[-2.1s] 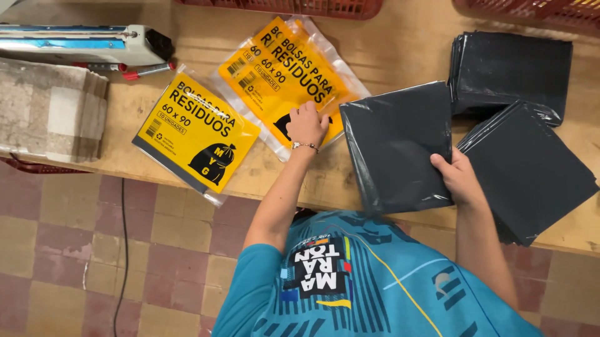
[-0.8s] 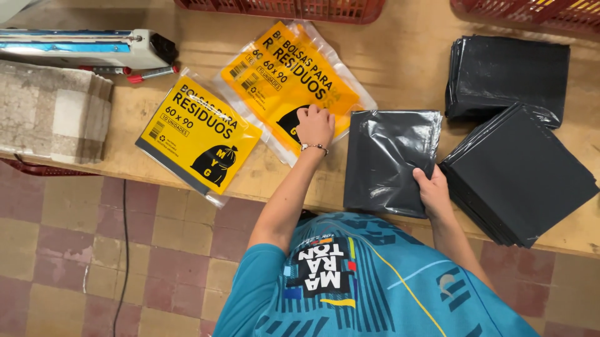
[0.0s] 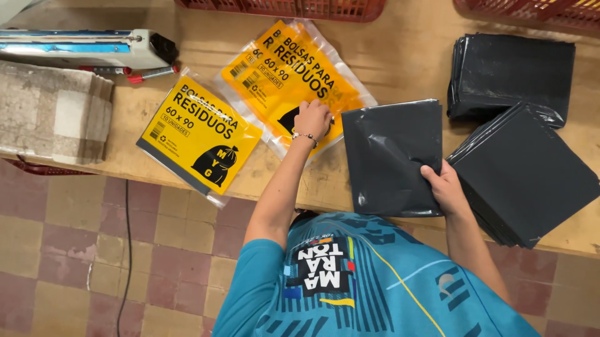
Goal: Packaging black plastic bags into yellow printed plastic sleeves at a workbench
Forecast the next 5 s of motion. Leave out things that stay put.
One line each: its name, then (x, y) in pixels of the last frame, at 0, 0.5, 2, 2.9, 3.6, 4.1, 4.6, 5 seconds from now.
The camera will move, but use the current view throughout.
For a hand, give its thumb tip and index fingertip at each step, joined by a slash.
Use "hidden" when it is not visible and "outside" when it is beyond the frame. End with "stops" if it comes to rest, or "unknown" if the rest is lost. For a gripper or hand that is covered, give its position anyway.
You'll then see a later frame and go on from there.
folded black plastic bags: (393, 159) (351, 159) (344, 187) hidden hidden hidden hidden hidden
yellow printed plastic sleeve: (302, 87) (303, 85) (336, 125) (210, 100) (184, 135) stops
folded black plastic bags: (527, 173) (527, 173) (527, 173) (527, 173) (503, 164) (377, 177) (379, 183) (398, 156)
yellow printed plastic sleeve: hidden hidden hidden (325, 140) (311, 101) (302, 96) stops
left hand: (330, 115)/(326, 116) (336, 113)/(333, 112) (302, 183)/(300, 174) (173, 139)/(174, 137) (334, 143)/(319, 113) (324, 137)/(316, 128) (321, 127)/(319, 129) (325, 129)/(327, 134)
right hand: (421, 164)/(422, 161) (365, 150)/(361, 143) (380, 171)/(388, 175) (465, 190)/(487, 163) (462, 178)/(454, 176) (377, 171)/(393, 141) (395, 171)/(397, 160) (422, 155)/(421, 148)

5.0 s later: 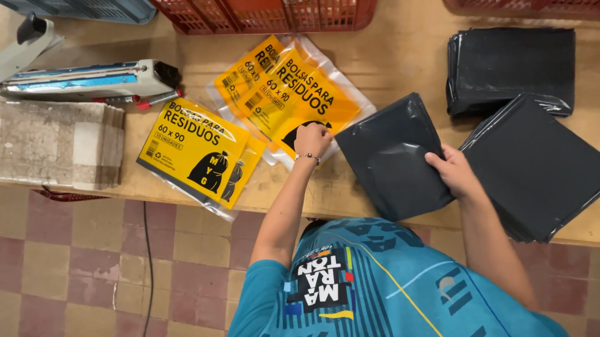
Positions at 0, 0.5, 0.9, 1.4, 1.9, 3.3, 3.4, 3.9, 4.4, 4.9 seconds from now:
folded black plastic bags: (397, 157) (397, 162) (397, 168) (388, 170) (347, 178) (294, 116) (237, 124) hidden hidden hidden
yellow printed plastic sleeve: (302, 101) (303, 104) (303, 101) (305, 102) (308, 100) (283, 100) (230, 103) (204, 146) (196, 148) (196, 148)
folded black plastic bags: (534, 168) (534, 168) (534, 168) (534, 168) (534, 168) (534, 168) (534, 168) (534, 168) (412, 160) (384, 173)
yellow printed plastic sleeve: hidden hidden hidden hidden hidden (236, 93) (236, 93) (236, 93) (268, 92) (270, 90)
left hand: (325, 136)/(327, 141) (332, 134)/(329, 137) (337, 131)/(329, 131) (336, 133)/(331, 133) (338, 136)/(336, 135) (258, 120)/(252, 108) (197, 129)/(193, 119) (246, 161)/(243, 159) (296, 139)/(288, 126) (304, 119)/(304, 120)
right hand: (423, 154)/(423, 147) (428, 163)/(428, 160) (429, 167)/(429, 167) (417, 169)/(417, 167) (347, 158)/(352, 151) (400, 145)/(397, 127) (439, 154)/(453, 129) (493, 185)/(489, 169) (379, 179)/(367, 176) (388, 166)/(405, 138)

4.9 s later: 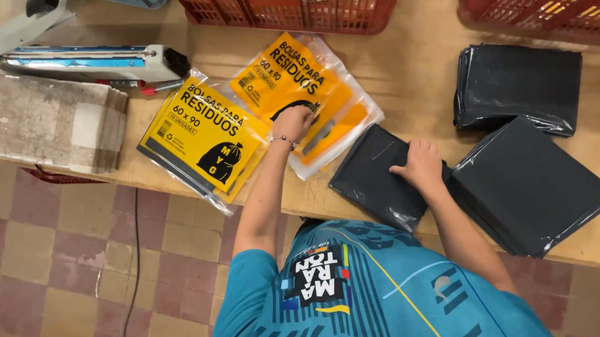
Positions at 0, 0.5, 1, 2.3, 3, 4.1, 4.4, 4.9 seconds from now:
folded black plastic bags: (386, 178) (390, 185) (399, 162) (391, 172) (372, 168) (366, 195) (359, 179) hidden
yellow printed plastic sleeve: (286, 84) (301, 81) (306, 91) (305, 96) (305, 96) (339, 140) (345, 146) (312, 116)
left hand: (312, 117)/(312, 118) (326, 118)/(328, 119) (331, 130)/(323, 128) (338, 126)/(333, 123) (340, 124)/(335, 124) (322, 207)/(320, 203) (309, 178)/(306, 167) (309, 132)/(309, 108)
right hand: (393, 171)/(412, 144) (403, 173)/(407, 166) (428, 155)/(428, 157) (419, 163)/(417, 161) (393, 158)/(394, 158) (387, 164)/(396, 169) (389, 136)/(397, 130) (330, 76)/(337, 62)

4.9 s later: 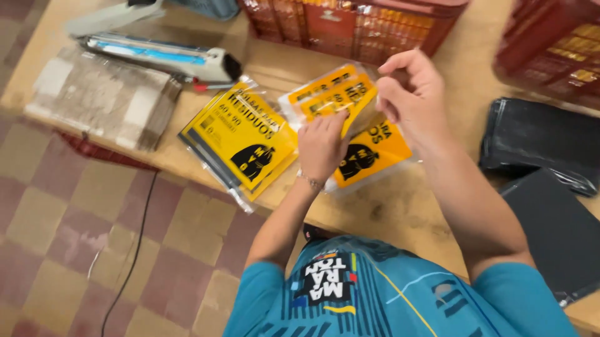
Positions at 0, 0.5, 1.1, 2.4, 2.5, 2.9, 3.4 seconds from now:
yellow printed plastic sleeve: (356, 112) (224, 112) (241, 127) (243, 131) stops
folded black plastic bags: (558, 229) (558, 229) (530, 220) (429, 201) (428, 198) (417, 195) (418, 199)
yellow printed plastic sleeve: (373, 152) (373, 152) (373, 152) (354, 120) stops
left hand: (342, 137)/(346, 114) (239, 119)/(236, 124) (271, 155)/(272, 152) (359, 157)/(357, 160) (360, 152)/(358, 157) (364, 152)/(359, 149) (374, 147)/(363, 153)
right hand: (377, 83)/(386, 71) (475, 238)/(497, 218) (500, 232)/(497, 228) (444, 201)/(443, 189) (450, 199)/(450, 186) (440, 192)/(441, 184) (438, 193)/(440, 187)

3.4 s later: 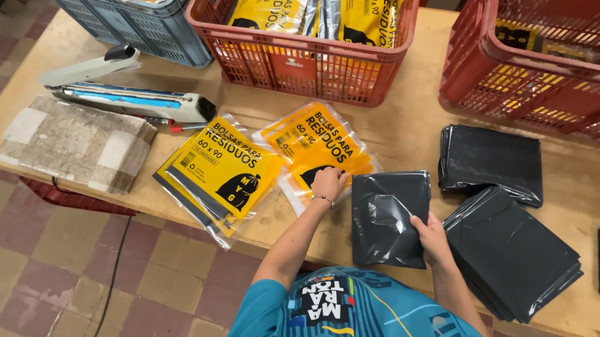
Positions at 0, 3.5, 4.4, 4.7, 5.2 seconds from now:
yellow printed plastic sleeve: (323, 150) (227, 167) stops
folded black plastic bags: (514, 253) hidden (417, 221) (433, 213) (386, 234)
yellow printed plastic sleeve: hidden (333, 176) (336, 164) (334, 155) (331, 153)
left hand: (349, 174)/(340, 181) (353, 202)/(359, 215) (348, 212)/(346, 206) (347, 197)/(343, 192) (343, 184)/(341, 187)

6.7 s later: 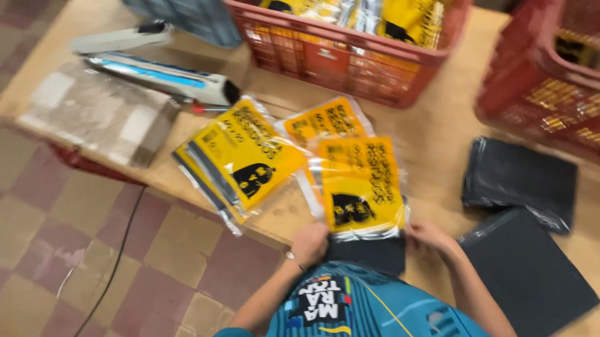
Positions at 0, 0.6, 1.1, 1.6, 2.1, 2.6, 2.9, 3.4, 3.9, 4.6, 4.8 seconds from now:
yellow printed plastic sleeve: (364, 192) (350, 181) (314, 128) (252, 144) stops
folded black plastic bags: (530, 271) (530, 271) (530, 271) (530, 271) (524, 244) (423, 230) (459, 221) (417, 239) (421, 240) (423, 229) (423, 230)
yellow printed plastic sleeve: (352, 150) (352, 150) (352, 150) (352, 150) (369, 152) (364, 160) (361, 156) (358, 147) (358, 147) (360, 142) (358, 142)
left hand: (325, 237)/(326, 235) (343, 219)/(325, 167) (277, 136)/(284, 131) (292, 184)/(283, 169) (375, 190)/(365, 172) (396, 211)/(404, 202) (356, 205)/(357, 204) (369, 191)/(365, 182) (369, 184)/(364, 179) (370, 175)/(361, 166) (363, 176)/(358, 169)
right hand: (402, 230)/(404, 236) (404, 168)/(403, 182) (418, 200)/(416, 192) (474, 272)/(483, 256) (454, 249)/(453, 244) (434, 230)/(444, 219) (484, 234)/(483, 235) (442, 242)/(440, 238) (442, 239)/(439, 234) (441, 231)/(439, 226) (442, 231)/(440, 225)

